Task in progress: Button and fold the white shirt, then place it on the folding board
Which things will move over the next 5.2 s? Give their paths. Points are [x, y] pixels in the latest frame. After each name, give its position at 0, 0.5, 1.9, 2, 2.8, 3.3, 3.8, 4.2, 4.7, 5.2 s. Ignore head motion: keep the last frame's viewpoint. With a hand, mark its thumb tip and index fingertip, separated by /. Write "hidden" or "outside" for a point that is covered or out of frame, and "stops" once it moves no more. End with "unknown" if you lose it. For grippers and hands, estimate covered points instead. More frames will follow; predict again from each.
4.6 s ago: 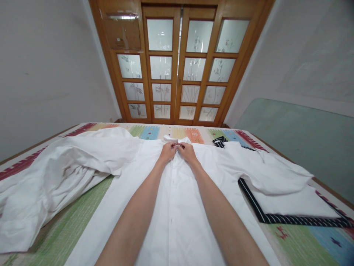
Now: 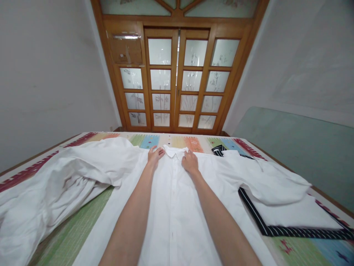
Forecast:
left hand: [162, 148]/[157, 145] [166, 150]/[163, 144] [165, 148]/[163, 146] [164, 151]/[162, 147] [169, 150]/[166, 153] [171, 151]/[165, 152] [169, 148]/[166, 152] [165, 151]/[162, 147] [162, 149]/[158, 145] [168, 151]/[164, 147]
right hand: [185, 157]/[185, 152] [185, 157]/[185, 152] [169, 157]/[167, 158] [168, 157]/[167, 158] [172, 154]/[168, 150] [171, 156]/[168, 155] [169, 156]/[167, 156] [168, 158]/[168, 159] [169, 158]/[169, 158] [171, 159]/[170, 160]

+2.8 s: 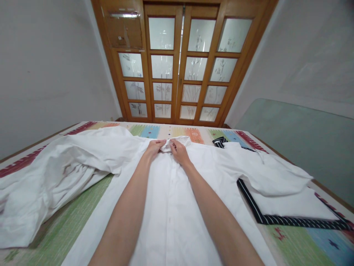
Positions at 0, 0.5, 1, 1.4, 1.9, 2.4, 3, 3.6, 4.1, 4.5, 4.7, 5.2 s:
left hand: [169, 140]/[166, 143] [170, 141]/[164, 143] [168, 138]/[166, 142] [165, 142]/[161, 137] [161, 139]/[157, 136] [168, 142]/[163, 138] [165, 142]/[165, 145] [168, 145]/[166, 148] [167, 144]/[168, 141] [167, 144]/[166, 146] [166, 141]/[164, 144] [162, 140]/[162, 134]
right hand: [171, 145]/[168, 141] [171, 146]/[168, 146] [169, 146]/[167, 147] [167, 148]/[167, 150] [168, 148]/[169, 149] [171, 150]/[170, 151] [172, 148]/[170, 152] [188, 145]/[186, 139] [189, 145]/[187, 141] [188, 147]/[184, 145] [192, 143]/[190, 141] [193, 144]/[193, 140]

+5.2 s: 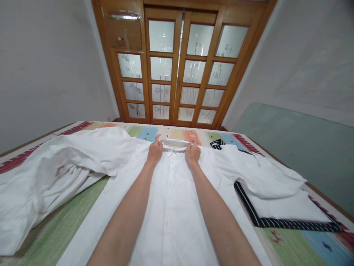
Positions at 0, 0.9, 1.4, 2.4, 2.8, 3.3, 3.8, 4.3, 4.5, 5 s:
left hand: [160, 142]/[161, 135] [165, 147]/[164, 143] [163, 147]/[164, 143] [147, 147]/[151, 144] [153, 149]/[155, 150] [158, 144]/[157, 145] [157, 144]/[158, 144] [156, 141]/[157, 141] [157, 142]/[157, 143] [158, 149]/[159, 144]
right hand: [191, 146]/[191, 143] [183, 145]/[183, 144] [181, 149]/[188, 145] [193, 151]/[197, 146] [193, 151]/[197, 146] [193, 151]/[197, 146] [193, 150]/[197, 146] [193, 150]/[196, 146] [191, 152]/[187, 148] [188, 150]/[188, 145]

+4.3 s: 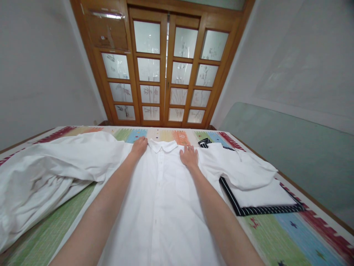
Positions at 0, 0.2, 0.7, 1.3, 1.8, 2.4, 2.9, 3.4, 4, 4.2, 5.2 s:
white collared button-up shirt: [160, 193] [159, 193] [160, 195] [162, 197] [160, 202] [160, 208] [161, 209] [161, 210] [161, 210] [161, 209] [163, 204]
left hand: [145, 143]/[146, 143] [147, 145]/[147, 145] [148, 152]/[149, 146] [147, 156]/[144, 149] [138, 170]/[139, 162] [131, 182]/[123, 171] [127, 189]/[117, 176] [116, 187]/[106, 179] [121, 189]/[109, 179] [119, 186]/[105, 179] [160, 178]/[160, 164]
right hand: [182, 151]/[185, 146] [180, 152]/[176, 149] [177, 150]/[177, 146] [173, 151]/[181, 145] [177, 160]/[184, 153] [186, 179]/[189, 167] [188, 174]/[189, 165] [194, 175]/[194, 167] [195, 175]/[193, 167] [195, 176]/[193, 168] [193, 173]/[192, 169]

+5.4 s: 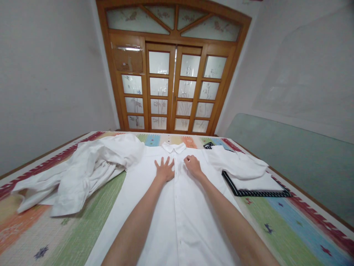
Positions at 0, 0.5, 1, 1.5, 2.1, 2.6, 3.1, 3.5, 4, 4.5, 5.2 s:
left hand: [175, 170]/[174, 159] [173, 166]/[172, 159] [167, 165]/[166, 158] [172, 162]/[173, 160] [172, 160]/[174, 160] [172, 160]/[173, 158] [175, 159]/[175, 163] [174, 160]/[174, 163] [173, 161]/[175, 163] [172, 161]/[175, 162] [173, 160]/[172, 156]
right hand: [186, 159]/[185, 162] [173, 159]/[175, 162] [174, 160]/[176, 161] [176, 158]/[175, 161] [175, 158]/[175, 161] [177, 159]/[174, 161] [178, 158]/[174, 161] [178, 159]/[174, 161] stops

